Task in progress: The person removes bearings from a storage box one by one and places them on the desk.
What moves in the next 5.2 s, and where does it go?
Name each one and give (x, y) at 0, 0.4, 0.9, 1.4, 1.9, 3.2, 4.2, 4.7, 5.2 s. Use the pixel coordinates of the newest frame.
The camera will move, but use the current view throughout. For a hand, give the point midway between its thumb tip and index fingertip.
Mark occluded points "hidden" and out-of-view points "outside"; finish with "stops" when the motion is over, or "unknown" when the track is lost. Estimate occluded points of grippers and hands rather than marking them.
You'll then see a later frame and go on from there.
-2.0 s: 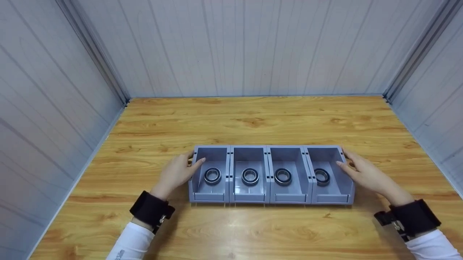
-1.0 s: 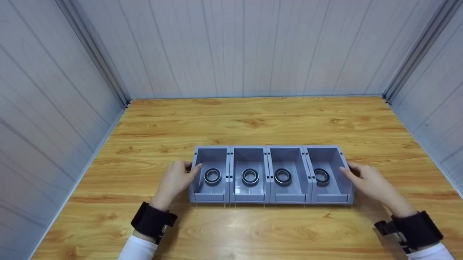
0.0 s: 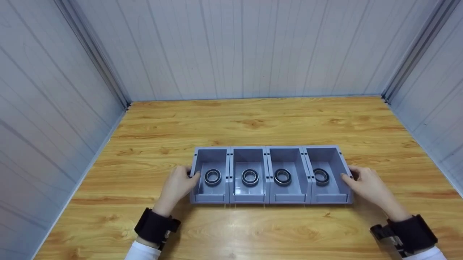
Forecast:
gray four-compartment storage box: (271, 175) (271, 175) (272, 175) (270, 174) (267, 173) (265, 168) (263, 160) (263, 156) (263, 153)
black and silver ring bearing: (320, 176) (320, 176) (320, 176) (320, 176) (317, 175) (314, 169) (312, 161) (310, 157) (309, 155)
left hand: (195, 176) (195, 175) (194, 175) (195, 174) (190, 174) (190, 167) (192, 160) (192, 157) (192, 154)
right hand: (340, 169) (341, 170) (341, 170) (340, 170) (337, 168) (332, 161) (329, 154) (327, 150) (326, 149)

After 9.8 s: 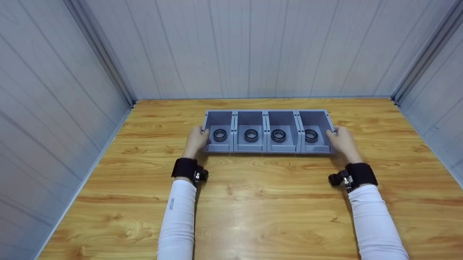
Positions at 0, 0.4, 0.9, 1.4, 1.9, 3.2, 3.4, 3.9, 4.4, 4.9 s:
right hand: (325, 131) (325, 129) (325, 130) (324, 130) (325, 130) (327, 129) (327, 128) (321, 126) (311, 129) (307, 132)

